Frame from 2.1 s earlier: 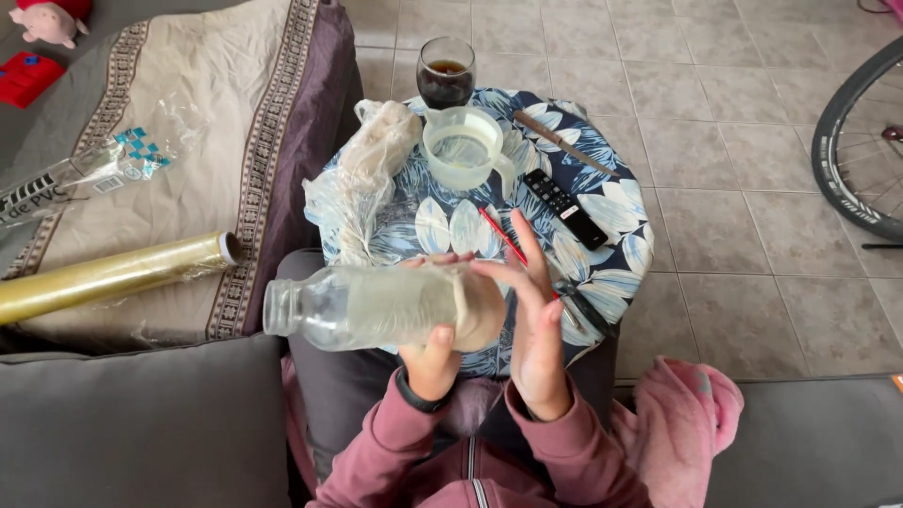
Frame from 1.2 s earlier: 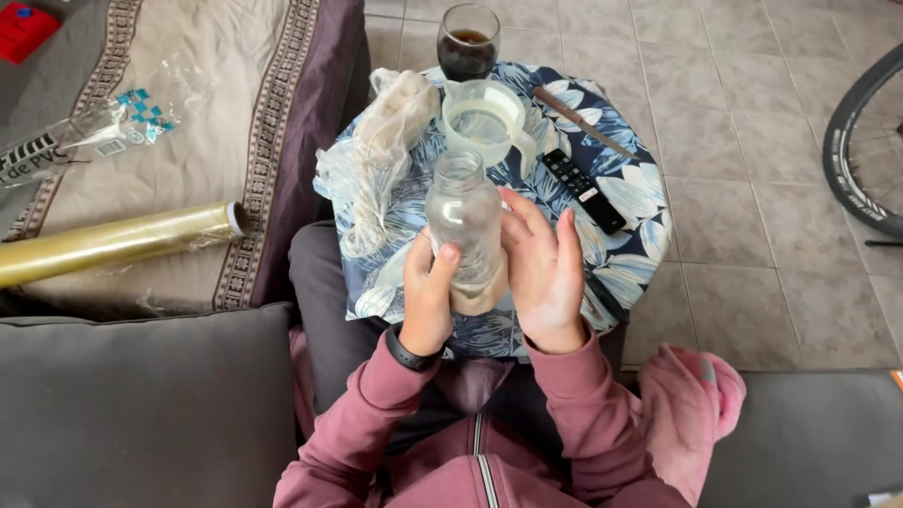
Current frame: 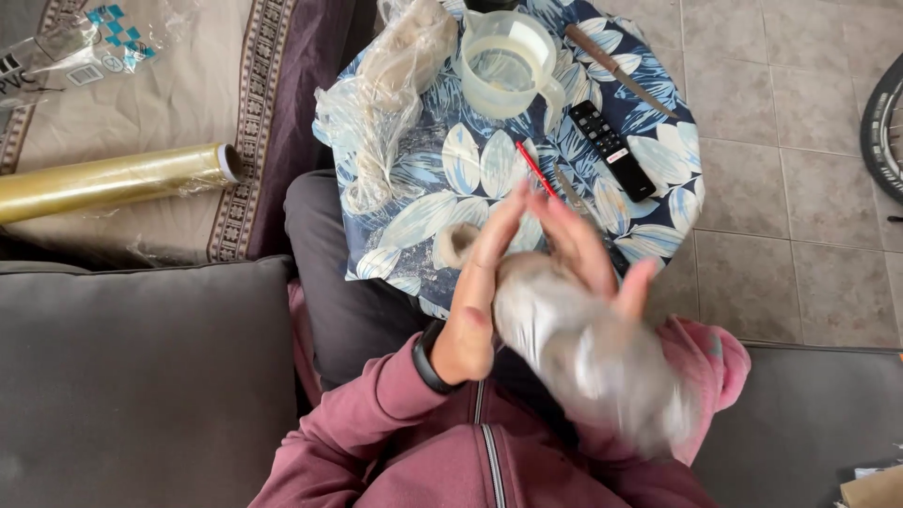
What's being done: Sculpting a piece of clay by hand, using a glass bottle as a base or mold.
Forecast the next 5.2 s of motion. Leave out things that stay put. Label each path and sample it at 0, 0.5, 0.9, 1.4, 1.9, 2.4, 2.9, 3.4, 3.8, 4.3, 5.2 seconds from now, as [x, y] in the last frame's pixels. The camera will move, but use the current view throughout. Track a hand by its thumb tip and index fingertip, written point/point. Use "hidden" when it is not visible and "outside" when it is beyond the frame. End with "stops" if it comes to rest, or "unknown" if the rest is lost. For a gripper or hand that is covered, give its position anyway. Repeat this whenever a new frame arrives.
glass bottle with clay-covered base: [586, 350] [457, 227] [476, 226] [450, 224] [438, 247] [451, 250] [451, 272] [449, 251] [455, 244] stops
left hand: [570, 315]/[519, 197] [476, 281]/[462, 224] [499, 282]/[475, 222] [474, 271]/[445, 228] [487, 296]/[434, 238] [494, 302]/[441, 239] [494, 326]/[447, 246] [485, 314]/[449, 242] [482, 299]/[463, 239] [480, 294]/[465, 246] [518, 300]/[448, 231]
right hand: [631, 302]/[599, 240] [471, 360]/[505, 199] [466, 329]/[496, 222] [479, 307]/[505, 230] [488, 312]/[506, 273] [514, 301]/[524, 271] [514, 320]/[505, 247] [520, 300]/[502, 232] [502, 319]/[505, 240] [528, 288]/[516, 239] [509, 325]/[512, 229]

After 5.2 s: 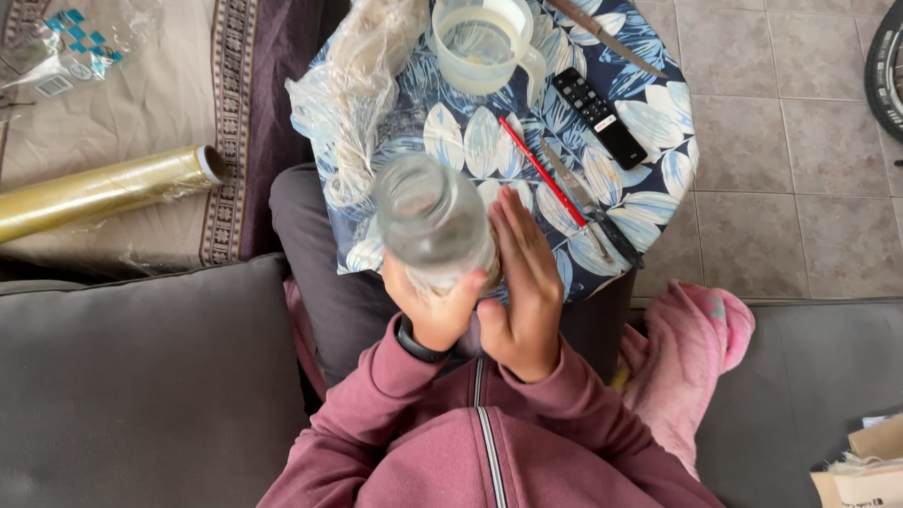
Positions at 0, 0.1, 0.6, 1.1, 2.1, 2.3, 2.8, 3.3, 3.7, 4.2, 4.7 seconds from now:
glass bottle with clay-covered base: [436, 229] [448, 212] [572, 221] [553, 108] [410, 192] [417, 197] [382, 101] [419, 110] [446, 130] [463, 118] [463, 118]
small lump of beige clay: hidden hidden [426, 250] [426, 250] [426, 250] [426, 250] [426, 250] [454, 248] [577, 236] [595, 233] [511, 217]
left hand: [502, 281]/[426, 215] [503, 267]/[442, 201] [468, 224]/[507, 181] [378, 135]/[471, 83] [396, 181]/[404, 95] [412, 190]/[411, 108] [389, 51]/[358, 41] [465, 125]/[410, 66] [487, 162]/[438, 81] [498, 263]/[469, 192] [513, 235]/[489, 178]
right hand: [488, 306]/[488, 208] [522, 265]/[489, 196] [536, 217]/[471, 182] [559, 115]/[490, 93] [606, 210]/[598, 108] [623, 220]/[620, 110] [446, 222]/[473, 160] [424, 262]/[429, 210] [580, 203]/[551, 218] [586, 204]/[566, 227] [522, 237]/[522, 167]

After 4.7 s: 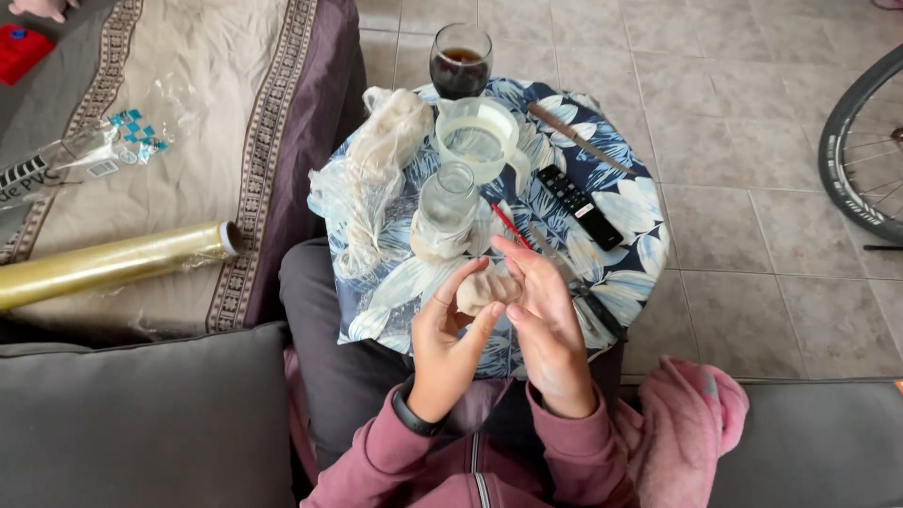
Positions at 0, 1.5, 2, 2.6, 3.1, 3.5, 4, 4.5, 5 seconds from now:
small lump of beige clay: [488, 292] [486, 298] [495, 291] [496, 317] [505, 327] [503, 323] [500, 306] [505, 307] [511, 316]
left hand: [502, 309]/[479, 258] [480, 321]/[471, 277] [515, 351]/[468, 258] [518, 337]/[490, 284] [518, 360]/[507, 296] [516, 358]/[506, 293] [522, 330]/[506, 272] [520, 337]/[506, 291] [521, 342]/[514, 293]
right hand: [508, 310]/[506, 249] [490, 306]/[485, 273] [495, 294]/[493, 273] [485, 153]/[484, 161] [467, 165]/[476, 173] [470, 181]/[467, 176] [506, 335]/[494, 296] [527, 367]/[508, 308] [528, 389]/[526, 318]

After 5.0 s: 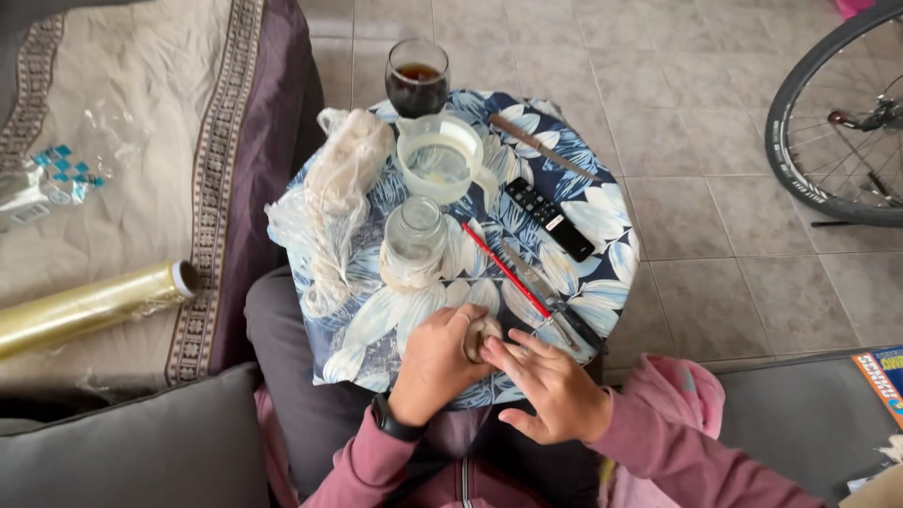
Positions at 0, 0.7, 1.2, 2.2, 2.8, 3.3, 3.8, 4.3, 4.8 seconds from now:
small lump of beige clay: [481, 339] [485, 350] [477, 334] [479, 327] [467, 321] [475, 311] [471, 329] [488, 313] [452, 347]
left hand: [494, 360]/[484, 312] [506, 375]/[499, 311] [482, 342]/[459, 326] [473, 338]/[472, 316] [460, 323]/[463, 354] [470, 323]/[452, 358] [468, 319]/[431, 353] [471, 315]/[455, 323] [415, 307]/[457, 327]
right hand: [503, 413]/[497, 339] [482, 347]/[487, 325] [479, 324]/[477, 315] [481, 324]/[494, 351] [477, 317]/[483, 348] [480, 306]/[495, 348] [486, 319]/[509, 359] [492, 309]/[506, 343] [471, 340]/[480, 374]

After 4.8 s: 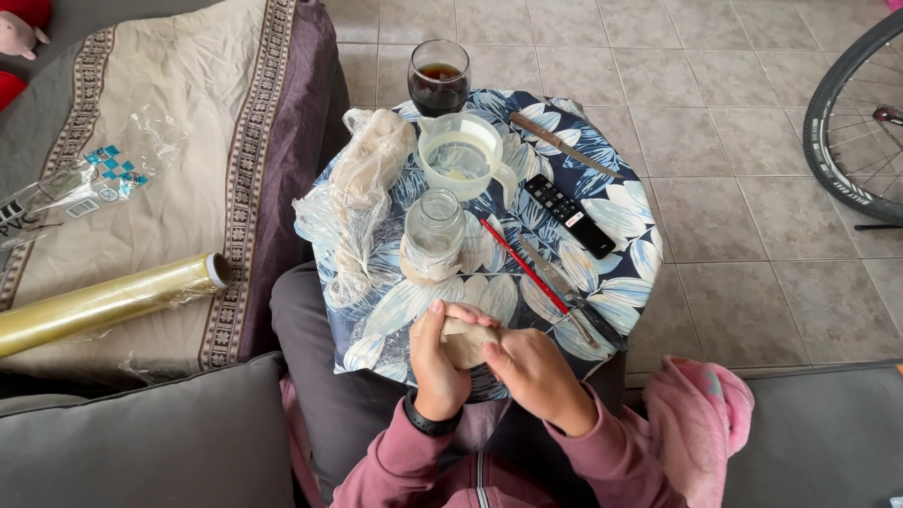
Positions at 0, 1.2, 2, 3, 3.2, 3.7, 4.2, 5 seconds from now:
small lump of beige clay: [468, 343] [430, 344] [427, 351] [437, 354] [441, 358] [463, 337] [482, 344] [476, 349]
left hand: [433, 303]/[474, 324] [394, 316]/[422, 317] [392, 323]/[425, 330] [397, 328]/[437, 325] [402, 319]/[423, 300] [440, 322]/[428, 281] [501, 383]/[466, 292] [493, 374]/[467, 289]
right hand: [487, 337]/[497, 370] [460, 393]/[442, 345] [468, 390]/[449, 356] [460, 406]/[437, 354] [483, 430]/[449, 368] [463, 341]/[462, 318] [480, 331]/[476, 326] [478, 334]/[472, 327]

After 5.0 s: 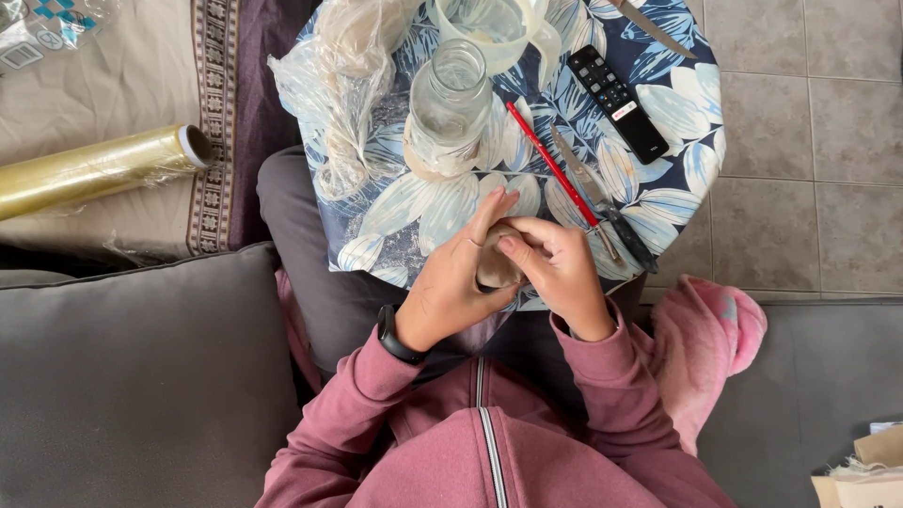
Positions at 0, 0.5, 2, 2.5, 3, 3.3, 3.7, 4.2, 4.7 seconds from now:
small lump of beige clay: [498, 257] [500, 275] [496, 278] [482, 252] [498, 249] [474, 251] [465, 257] [464, 284] [444, 280]
left hand: [513, 285]/[498, 184] [521, 294]/[500, 193] [513, 299]/[502, 214] [526, 292]/[482, 186] [516, 281]/[485, 192] [499, 273]/[482, 210] [455, 265]/[441, 183] [428, 229]/[483, 233] [405, 232]/[456, 243]
right hand: [502, 240]/[496, 230] [500, 255]/[492, 240] [590, 323]/[520, 288] [551, 338]/[501, 271] [571, 312]/[516, 247] [516, 326]/[496, 253] [515, 333]/[484, 259] [475, 330]/[455, 238] [477, 353]/[448, 272]

